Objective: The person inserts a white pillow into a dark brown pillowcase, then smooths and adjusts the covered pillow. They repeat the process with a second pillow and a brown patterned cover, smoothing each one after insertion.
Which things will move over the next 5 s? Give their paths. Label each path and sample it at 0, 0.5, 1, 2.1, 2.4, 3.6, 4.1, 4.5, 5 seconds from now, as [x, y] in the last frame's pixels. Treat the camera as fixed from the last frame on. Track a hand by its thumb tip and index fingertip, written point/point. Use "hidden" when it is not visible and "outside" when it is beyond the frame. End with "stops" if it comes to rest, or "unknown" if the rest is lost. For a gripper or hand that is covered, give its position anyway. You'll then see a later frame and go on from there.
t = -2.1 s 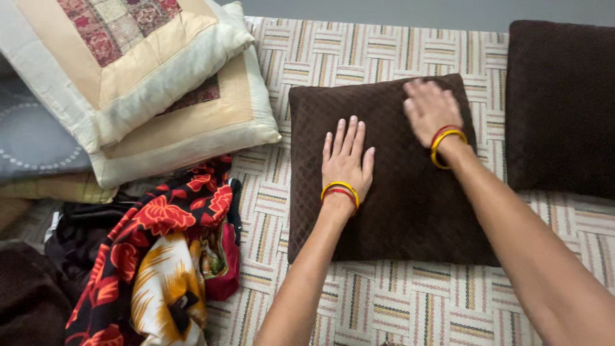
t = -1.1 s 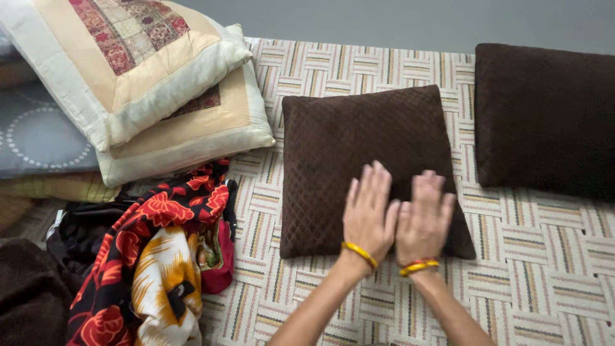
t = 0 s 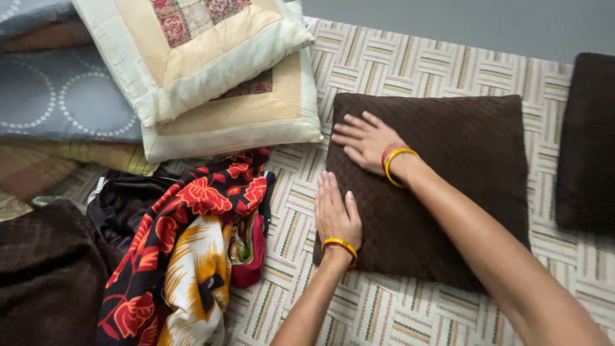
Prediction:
dark brown square pillow: [428, 187] [428, 183] [421, 187] [415, 183] [414, 183] [421, 182] [414, 181] stops
left hand: [349, 193]/[328, 172] [350, 192]/[330, 172] [351, 192]/[330, 171] [435, 175]/[431, 144] [436, 175]/[433, 144] [373, 234]/[372, 199] [372, 175]/[354, 141] [375, 179]/[358, 150] [370, 155]/[332, 143]
right hand: [348, 151]/[336, 134] [377, 107]/[387, 95] [491, 104]/[498, 98] [478, 146]/[505, 132] [494, 174]/[526, 173] [480, 240]/[487, 209] [515, 197]/[542, 164] [497, 191]/[513, 163] [500, 181]/[542, 162]

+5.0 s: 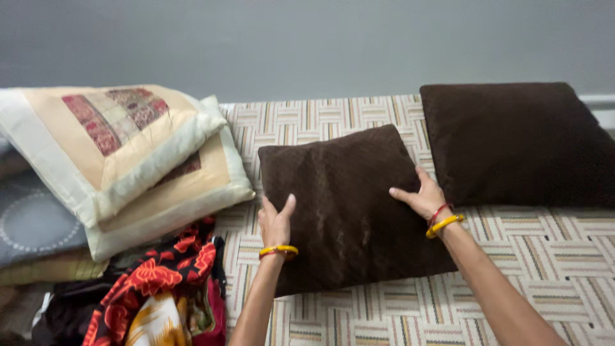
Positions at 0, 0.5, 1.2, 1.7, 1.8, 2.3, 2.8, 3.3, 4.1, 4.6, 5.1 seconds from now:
dark brown square pillow: [350, 211] [453, 145] [524, 138] [528, 139] [524, 139] [497, 133] stops
cream patchwork pillow with white back: [113, 133] [113, 133] [113, 133] [113, 133] [113, 133] [113, 133] [113, 133] [113, 133] [124, 133] [151, 178] [237, 163]
left hand: [292, 198]/[263, 197] [400, 133]/[365, 111] [477, 141]/[445, 120] [467, 150]/[440, 129] [464, 143]/[438, 125] [455, 151]/[441, 118] [275, 208]/[251, 180] [110, 284]/[71, 267] [116, 221]/[82, 214] [130, 217]/[136, 223] [142, 132]/[86, 132]
right hand: [395, 188]/[420, 166] [536, 135]/[575, 98] outside [599, 155]/outside [595, 148]/outside [516, 146]/[539, 113] [282, 205]/[271, 168] [120, 299]/[93, 265] [122, 193]/[125, 185] [218, 221]/[199, 218] [321, 161]/[310, 163]

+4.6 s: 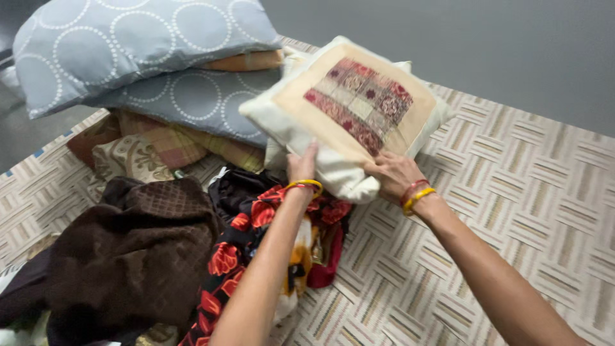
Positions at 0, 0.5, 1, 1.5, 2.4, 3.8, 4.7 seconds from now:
cream patchwork pillow with white back: [351, 113] [455, 135] [569, 170] [543, 176] [501, 243] [498, 246] [509, 242]
left hand: [315, 138]/[308, 145] [405, 70]/[345, 53] [487, 136]/[451, 132] [467, 152]/[437, 128] [426, 234]/[396, 226] [473, 170]/[449, 149] [500, 251]/[502, 217]
right hand: [381, 178]/[366, 168] [545, 175]/[524, 171] outside [577, 224]/[603, 217] [579, 280]/outside [595, 214]/[608, 204] [505, 251]/[523, 227]

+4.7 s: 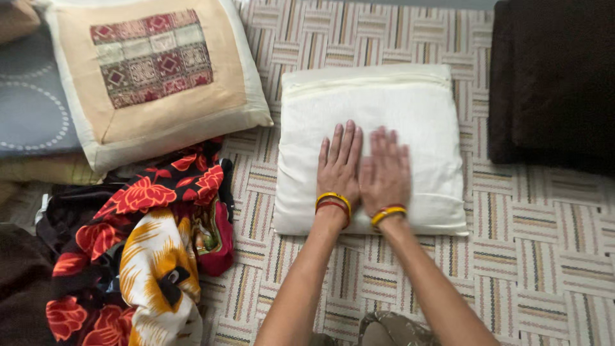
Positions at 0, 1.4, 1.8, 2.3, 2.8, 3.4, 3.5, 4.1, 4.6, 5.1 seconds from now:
cream patchwork pillow with white back: [369, 151] [374, 156] [368, 148] [370, 149] [370, 149] [367, 167] [367, 168] [374, 169] stops
left hand: [365, 162]/[357, 129] [286, 151]/[271, 134] [342, 153]/[334, 123] [340, 154]/[332, 123] [312, 131]/[285, 109] [269, 143]/[265, 126] [275, 134]/[270, 115] [276, 102]/[282, 91] [283, 100]/[280, 86] [271, 156]/[264, 134]
right hand: [367, 161]/[376, 131] [367, 177]/[380, 144] [396, 135]/[404, 106] [351, 159]/[354, 126] [415, 94]/[426, 71] [497, 130]/[472, 118] [490, 120]/[468, 108] [465, 89]/[445, 80] [459, 98]/[453, 81] [483, 161]/[473, 135]

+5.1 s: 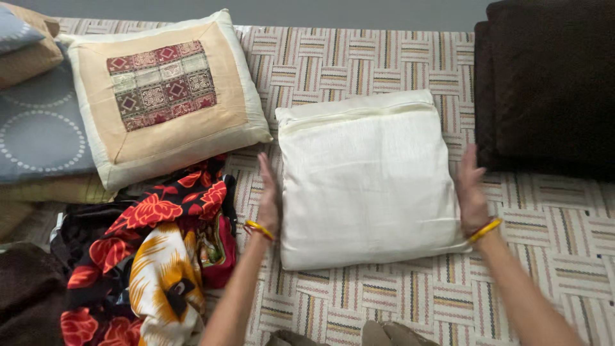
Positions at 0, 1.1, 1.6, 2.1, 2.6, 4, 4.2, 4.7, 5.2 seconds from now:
cream patchwork pillow with white back: [366, 181] [364, 182] [367, 183] [364, 184] [363, 181] [364, 183] [362, 183] [365, 183] [342, 193]
left hand: [270, 172]/[265, 152] [279, 177]/[277, 158] [320, 165]/[301, 138] [326, 175]/[314, 149] [375, 154]/[361, 124] [304, 134]/[289, 117] [297, 147]/[281, 128] [293, 149]/[268, 146] [232, 146]/[271, 150]
right hand: [467, 171]/[458, 148] [461, 170]/[444, 159] [427, 155]/[434, 123] [415, 174]/[424, 145] [369, 170]/[368, 134] [400, 111]/[408, 94] [419, 120]/[429, 108] [434, 156]/[441, 152] [395, 48]/outside

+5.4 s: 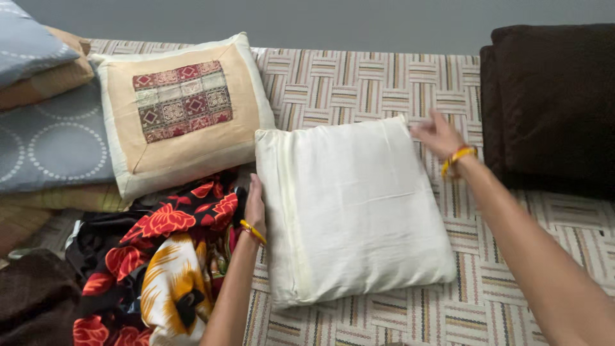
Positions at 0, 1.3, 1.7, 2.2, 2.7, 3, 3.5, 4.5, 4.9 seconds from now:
cream patchwork pillow with white back: [351, 210] [370, 199] [371, 197] [369, 202] [369, 205] [368, 209] [366, 200] [366, 162] [366, 163]
left hand: [256, 174]/[262, 174] [280, 158]/[288, 150] [285, 139]/[287, 131] [284, 173]/[285, 158] [292, 211]/[284, 186] [294, 217]/[286, 194] [311, 263]/[294, 205] [279, 227]/[280, 228] [284, 178]/[280, 177]
right hand: [412, 128]/[432, 106] [457, 136]/[445, 124] [453, 123]/[441, 114] [461, 169]/[452, 148] [470, 234]/[469, 196] [457, 240]/[461, 203] [418, 273]/[449, 209] [464, 223]/[462, 219] [447, 165]/[448, 161]

